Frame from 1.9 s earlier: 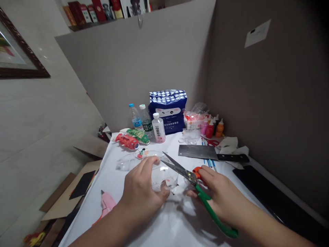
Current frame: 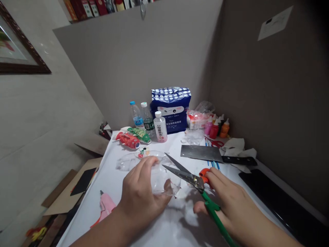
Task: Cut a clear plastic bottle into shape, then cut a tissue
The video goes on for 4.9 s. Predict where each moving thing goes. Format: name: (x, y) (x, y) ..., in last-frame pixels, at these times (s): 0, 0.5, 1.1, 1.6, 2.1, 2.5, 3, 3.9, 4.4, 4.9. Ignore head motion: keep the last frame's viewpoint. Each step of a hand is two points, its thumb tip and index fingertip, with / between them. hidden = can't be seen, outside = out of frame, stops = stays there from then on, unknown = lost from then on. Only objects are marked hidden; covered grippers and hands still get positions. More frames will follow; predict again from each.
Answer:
scissors with green and orange handles: (200, 185) (200, 187) (203, 187) (206, 188) (206, 188) (216, 180) (196, 181) (215, 181) (204, 178) (212, 174)
clear plastic bottle with top cut off: (161, 180) (162, 181) (162, 184) (162, 188) (162, 195) (182, 216) (183, 210) (181, 212) (184, 201) (176, 191)
left hand: (164, 179)/(159, 160) (165, 185)/(162, 162) (165, 189)/(163, 163) (163, 198)/(164, 166) (163, 206)/(167, 175) outside/(187, 215) (182, 223)/(189, 183) (186, 242)/(194, 209) (201, 224)/(196, 184) (184, 208)/(178, 179)
right hand: (192, 203)/(202, 187) (193, 198)/(202, 195) (198, 194)/(206, 197) (203, 194)/(211, 197) (202, 192)/(215, 198) (202, 202)/(198, 196) (196, 204)/(195, 199) (209, 230)/(190, 181) (195, 226)/(190, 179) (204, 204)/(196, 178)

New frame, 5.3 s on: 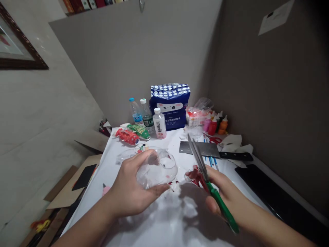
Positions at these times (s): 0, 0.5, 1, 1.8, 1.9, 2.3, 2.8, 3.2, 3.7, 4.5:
scissors with green and orange handles: (205, 177) (199, 172) (205, 169) (201, 180) (201, 181) (199, 182) (200, 179) (198, 190) (199, 170) (194, 182)
clear plastic bottle with top cut off: (155, 172) (154, 174) (151, 175) (144, 188) (143, 189) (143, 193) (148, 206) (169, 222) (171, 194) (154, 192)
left hand: (168, 183)/(160, 162) (165, 181)/(160, 151) (161, 186)/(159, 153) (146, 207)/(150, 161) (143, 212)/(149, 164) (142, 221)/(155, 180) (146, 246)/(164, 205) outside/(189, 222) (175, 220)/(177, 191) (151, 210)/(161, 179)
right hand: (197, 196)/(198, 185) (194, 187)/(200, 172) (200, 181)/(208, 164) (202, 185)/(209, 177) (203, 185)/(208, 179) (200, 186)/(207, 186) (190, 194)/(198, 191) outside/(176, 183) (194, 196)/(191, 188) (189, 202)/(191, 178)

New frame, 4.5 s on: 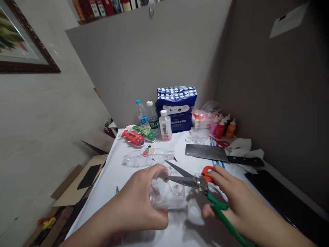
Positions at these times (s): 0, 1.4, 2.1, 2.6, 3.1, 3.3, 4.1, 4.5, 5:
scissors with green and orange handles: (204, 185) (203, 196) (204, 195) (205, 186) (205, 191) (206, 192) (207, 203) (205, 186) (202, 185)
clear plastic bottle with top cut off: (163, 193) (165, 203) (166, 207) (159, 194) (160, 199) (161, 201) (155, 222) (157, 185) (153, 181)
left hand: (161, 212)/(170, 181) (163, 220)/(171, 190) (162, 225)/(175, 200) (155, 211)/(164, 183) (157, 216)/(168, 194) (156, 219)/(170, 199) outside/(165, 219) (164, 200)/(165, 162) (159, 191)/(159, 165)
right hand: (199, 206)/(200, 182) (201, 212)/(200, 190) (199, 205)/(202, 187) (202, 199)/(205, 181) (206, 199)/(212, 190) (209, 198)/(210, 190) (216, 199)/(213, 202) (210, 192)/(212, 191) (201, 208)/(203, 187)

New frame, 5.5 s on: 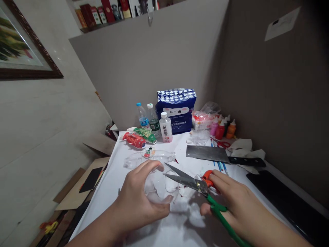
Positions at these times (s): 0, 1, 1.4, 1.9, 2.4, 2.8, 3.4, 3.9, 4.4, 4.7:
scissors with green and orange handles: (204, 188) (208, 188) (203, 183) (204, 186) (205, 193) (204, 187) (199, 188) (202, 188) (205, 195) (208, 187)
clear plastic bottle with top cut off: (158, 187) (161, 192) (158, 185) (161, 191) (158, 201) (160, 188) (163, 196) (164, 198) (161, 207) (164, 192)
left hand: (165, 196)/(164, 168) (166, 204)/(167, 170) (161, 194)/(161, 166) (162, 205)/(167, 178) (160, 214)/(167, 181) (163, 198)/(161, 165) (161, 209)/(165, 184) (161, 210)/(167, 188) (158, 225)/(167, 204) (165, 208)/(165, 169)
right hand: (199, 202)/(204, 189) (211, 193)/(216, 194) (203, 196)/(207, 181) (199, 201)/(210, 185) (202, 203)/(214, 196) (201, 199)/(211, 186) (198, 200)/(207, 184) (197, 203)/(208, 185) (202, 204)/(216, 196) (204, 199)/(215, 186)

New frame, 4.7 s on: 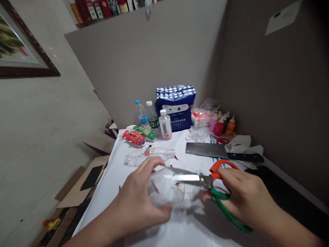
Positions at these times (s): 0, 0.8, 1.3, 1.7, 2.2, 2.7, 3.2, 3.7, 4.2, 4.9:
scissors with green and orange handles: (207, 182) (204, 181) (201, 180) (203, 183) (203, 188) (203, 180) (203, 182) (201, 189) (202, 179) (202, 185)
clear plastic bottle with top cut off: (163, 187) (161, 182) (165, 187) (165, 192) (158, 197) (160, 185) (163, 189) (155, 200) (162, 185) (161, 192)
left hand: (164, 202)/(165, 165) (166, 192)/(161, 154) (163, 198)/(167, 173) (164, 203)/(169, 179) (159, 215)/(167, 190) (162, 192)/(162, 163) (162, 202)/(167, 174) (153, 215)/(166, 192) (163, 193)/(163, 166) (159, 205)/(167, 181)
right hand: (203, 193)/(214, 180) (201, 191)/(211, 182) (199, 196)/(207, 178) (201, 193)/(210, 178) (202, 198)/(213, 189) (201, 191)/(209, 176) (199, 194)/(210, 177) (200, 198)/(211, 187) (198, 193)/(207, 174) (201, 192)/(212, 184)

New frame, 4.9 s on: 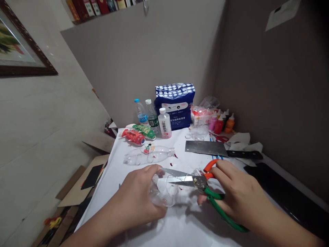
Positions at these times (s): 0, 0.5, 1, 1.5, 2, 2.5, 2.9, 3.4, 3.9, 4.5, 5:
scissors with green and orange handles: (202, 183) (201, 191) (202, 179) (202, 184) (200, 180) (202, 181) (201, 172) (199, 177) (199, 171) (206, 197) (204, 200)
clear plastic bottle with top cut off: (161, 190) (154, 203) (160, 179) (157, 190) (157, 188) (155, 187) (149, 175) (138, 180) (128, 218) (177, 218) (180, 220)
left hand: (159, 203)/(167, 179) (150, 222)/(162, 202) (165, 188)/(161, 157) (152, 202)/(162, 177) (155, 202)/(165, 170) (152, 200)/(164, 170) (154, 188)/(157, 161) (149, 181)/(147, 159) (139, 192)/(145, 180) (192, 231)/(194, 197) unknown
right hand: (200, 190)/(212, 181) (201, 196)/(210, 189) (199, 193)/(213, 184) (201, 194)/(213, 188) (202, 191)/(208, 180) (200, 200)/(208, 182) (202, 184)/(206, 176) (213, 184)/(209, 179) (214, 181)/(208, 173) outside/(192, 194) (191, 221)/(193, 196)

